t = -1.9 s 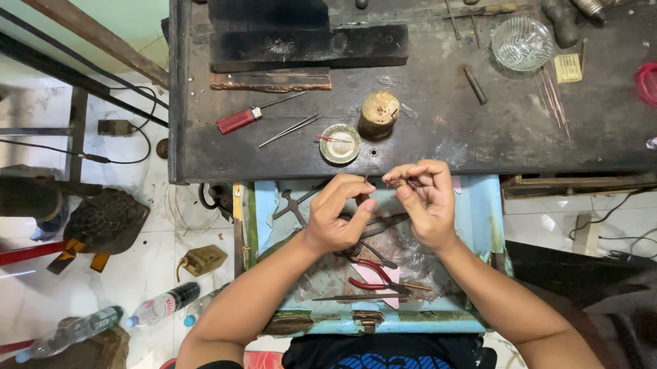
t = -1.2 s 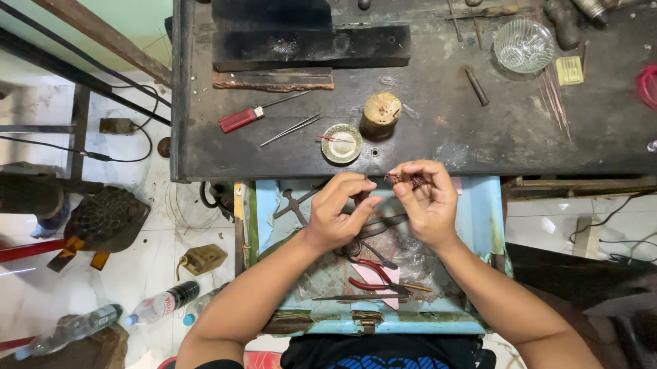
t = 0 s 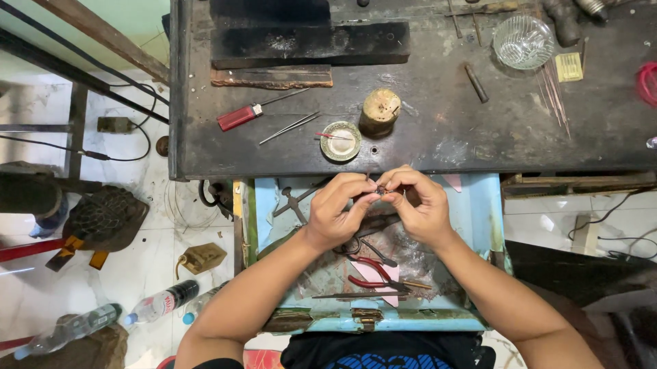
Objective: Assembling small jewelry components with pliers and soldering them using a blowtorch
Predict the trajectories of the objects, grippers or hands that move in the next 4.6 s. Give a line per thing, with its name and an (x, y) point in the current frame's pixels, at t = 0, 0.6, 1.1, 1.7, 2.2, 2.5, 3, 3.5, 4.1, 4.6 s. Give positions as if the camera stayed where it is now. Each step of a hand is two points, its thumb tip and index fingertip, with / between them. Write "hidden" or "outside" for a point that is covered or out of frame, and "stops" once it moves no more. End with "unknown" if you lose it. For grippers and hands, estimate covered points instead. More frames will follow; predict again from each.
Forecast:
small copper flower ornament: (381, 190) (385, 178) (382, 179) (378, 180) (376, 180) (377, 184) (375, 187) (374, 187) (376, 182) (401, 157)
small copper flower ornament: hidden (412, 175) (407, 177) (407, 177) (403, 178) (400, 186) (400, 187) (397, 179) (390, 170) (410, 148)
short thin metal pin: (368, 177) (366, 165) (364, 164) (363, 166) (363, 167) (364, 171) (364, 168) (363, 167) (364, 163) (369, 163)
left hand: (375, 192)/(375, 188) (374, 186)/(376, 173) (374, 186)/(376, 174) (372, 185)/(371, 178) (372, 185)/(368, 180) (376, 188)/(368, 184) (377, 188)/(373, 178) (379, 189)/(372, 178) (379, 186)/(374, 173) (371, 182)/(378, 172)
right hand: (381, 192)/(387, 190) (383, 184)/(405, 166) (379, 186)/(398, 168) (385, 184)/(396, 171) (390, 180)/(390, 170) (384, 186)/(385, 179) (385, 186)/(383, 181) (391, 184)/(400, 170) (389, 183)/(390, 159) (403, 161)/(411, 141)

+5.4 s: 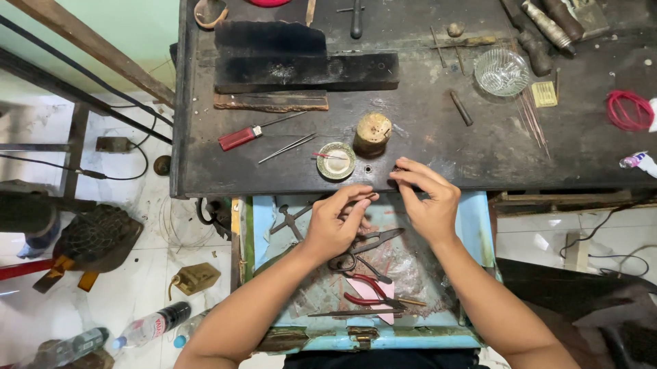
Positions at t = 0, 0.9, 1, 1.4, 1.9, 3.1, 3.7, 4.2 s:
small copper flower ornament: (398, 171) (415, 166) stops
left hand: (366, 202)/(371, 192) (360, 199)/(369, 189) (361, 199)/(369, 190) (367, 204)/(369, 193) (371, 208)/(371, 202) (360, 200)/(368, 201) (290, 168)/(303, 171) (271, 157)/(284, 159)
right hand: (399, 175)/(392, 176) (412, 171)/(414, 156) (413, 173)/(417, 155) (375, 201)/(378, 189) (381, 201)/(383, 195) (407, 182)/(411, 176) (412, 172)/(417, 164) (409, 175)/(415, 172)

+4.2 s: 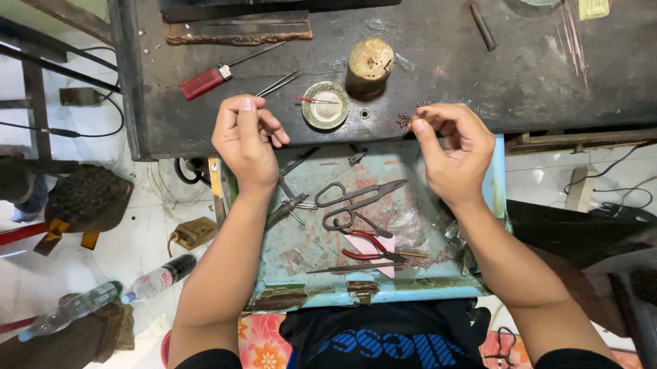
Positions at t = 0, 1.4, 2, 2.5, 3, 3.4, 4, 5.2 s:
light blue tool drawer: (359, 223) (359, 223) (359, 223) (359, 223) (359, 223) (366, 228) (368, 257) (360, 165)
left hand: (244, 102)/(260, 104) (317, 179)/(320, 172) (361, 169)/(365, 165) (362, 186)/(366, 181) (228, 239)/(183, 216) (256, 249)/(226, 218) (256, 285)/(232, 256) (229, 171)/(217, 164)
right hand: (415, 118)/(422, 113) (398, 134)/(409, 118) (370, 160)/(371, 146) (389, 140)/(396, 118) (539, 171)/(544, 167) (513, 191)/(515, 187) (523, 230)/(525, 224) (523, 189)/(537, 189)

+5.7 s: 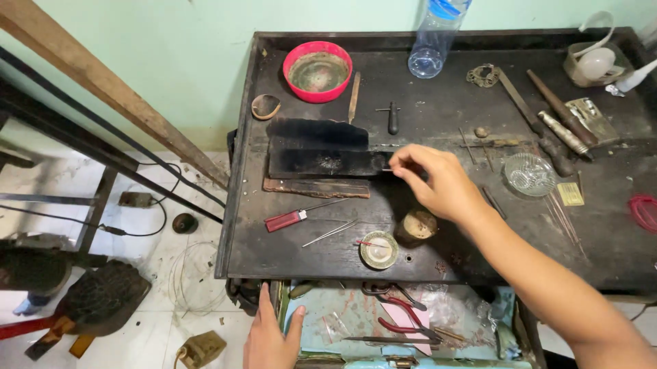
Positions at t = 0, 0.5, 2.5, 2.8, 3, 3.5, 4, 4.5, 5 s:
short thin metal pin: (386, 170) (349, 161) (338, 163) stops
light blue tool drawer: (400, 297) (399, 296) (398, 284) (396, 278) stops
left hand: (301, 305)/(262, 283) (293, 313)/(270, 297) (372, 358)/(365, 336) (373, 335)/(359, 308) (375, 334)/(358, 308) (373, 335)/(359, 310) (145, 261)/(152, 260) (216, 201)/(232, 202) (147, 338)/(155, 327)
right hand: (397, 170)/(396, 170) (361, 159)/(353, 148) unknown

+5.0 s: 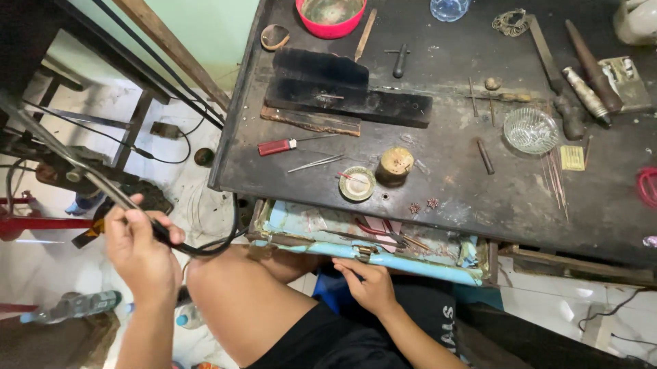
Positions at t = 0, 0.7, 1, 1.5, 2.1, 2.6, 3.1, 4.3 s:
metal blowtorch with hose: (90, 176) (267, 213) (332, 175) (352, 195) (348, 196) (343, 194) (345, 194) (312, 169)
red lighter: (277, 147) (277, 147) (277, 147) (299, 148) (339, 148) (341, 149) (341, 156) (254, 179)
left hand: (137, 209)/(144, 202) (303, 249)/(313, 248) (284, 169)/(288, 152) (303, 141)/(298, 132) (331, 132)/(348, 153) (333, 129)/(347, 154) (331, 136)/(349, 162) (307, 198)/(308, 186)
right hand: (340, 267)/(336, 259) (309, 270)/(310, 275) (327, 224)/(317, 218) (346, 240)/(363, 203) (338, 241)/(356, 199) (331, 240)/(350, 197) (331, 238)/(354, 195) (311, 217)/(331, 173)

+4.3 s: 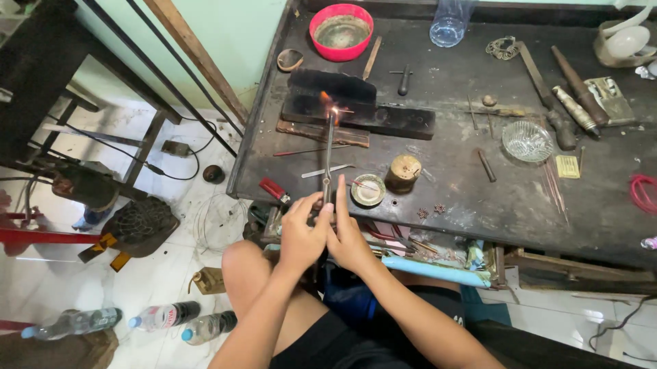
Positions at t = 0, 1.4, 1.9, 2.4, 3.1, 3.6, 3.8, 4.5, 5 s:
metal blowtorch with hose: (327, 176) (304, 170) stops
left hand: (322, 203)/(323, 193) (301, 197)/(295, 177) (302, 197)/(295, 177) (301, 196)/(294, 177) (300, 196)/(292, 178) (301, 197)/(292, 179) (300, 197)/(292, 179) (300, 198)/(292, 179) (305, 200)/(292, 179)

